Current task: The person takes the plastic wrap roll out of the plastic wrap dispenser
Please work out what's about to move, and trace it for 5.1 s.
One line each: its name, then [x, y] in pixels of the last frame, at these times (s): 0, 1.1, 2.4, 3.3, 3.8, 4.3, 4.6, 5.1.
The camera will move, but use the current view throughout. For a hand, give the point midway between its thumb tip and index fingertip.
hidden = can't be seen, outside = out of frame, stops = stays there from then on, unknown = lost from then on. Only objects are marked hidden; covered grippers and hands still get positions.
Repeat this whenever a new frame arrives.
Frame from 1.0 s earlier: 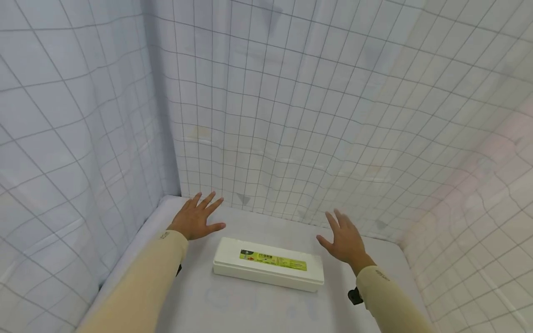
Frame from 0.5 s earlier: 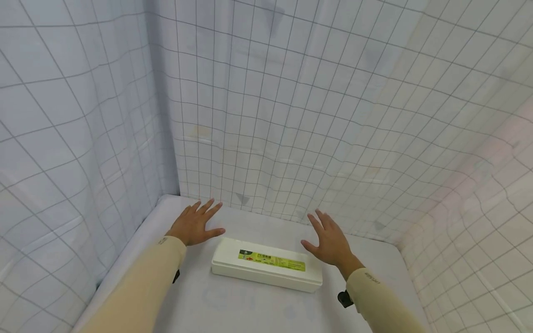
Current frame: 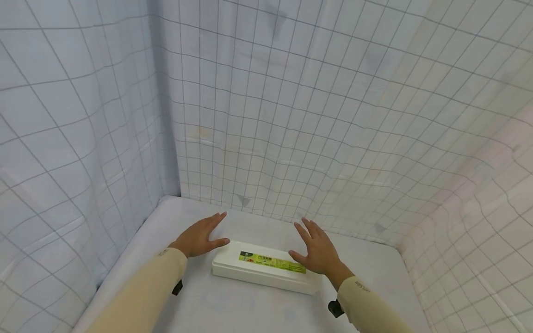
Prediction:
left hand: [219, 227] [222, 250] [222, 259] stops
right hand: [284, 237] [266, 259] [260, 265] stops

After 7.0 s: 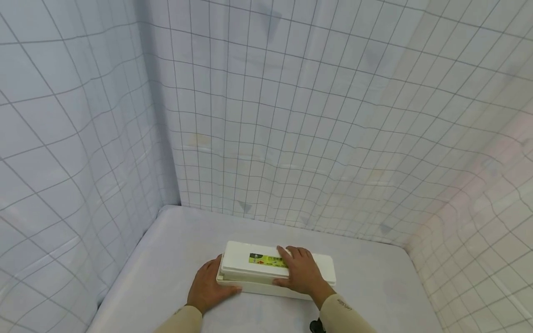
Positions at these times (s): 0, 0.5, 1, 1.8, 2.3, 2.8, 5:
white dispenser lid with green label: [279, 262] [287, 259] [299, 257] [322, 257] [342, 260] [368, 278] hidden
right hand: [266, 264] [274, 261] [285, 258] [307, 257] [326, 257] [352, 273] unknown

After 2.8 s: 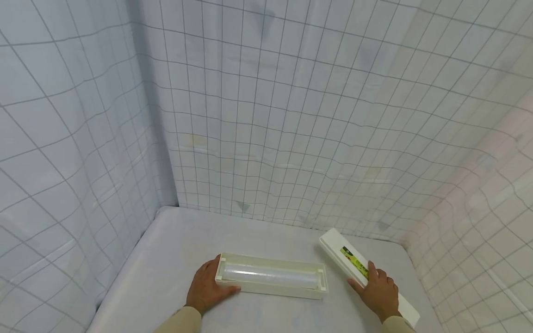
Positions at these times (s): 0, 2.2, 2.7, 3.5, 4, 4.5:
white dispenser lid with green label: [366, 276] hidden hidden [408, 311] stops

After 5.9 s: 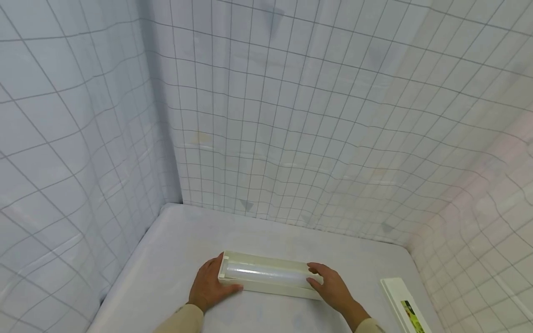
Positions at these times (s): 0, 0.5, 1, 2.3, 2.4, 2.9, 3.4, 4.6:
right hand: [298, 272] [296, 274] [291, 277] [280, 280] [280, 279] [280, 280] [280, 279] [285, 275]

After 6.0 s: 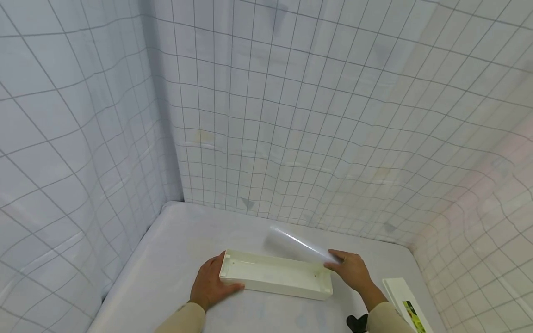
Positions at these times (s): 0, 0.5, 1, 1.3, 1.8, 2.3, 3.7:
plastic wrap roll: [310, 250] [323, 247] [335, 250] [343, 254] [352, 262] [358, 271] hidden
right hand: [317, 257] [328, 257] [340, 263] [347, 270] [357, 280] [362, 288] unknown

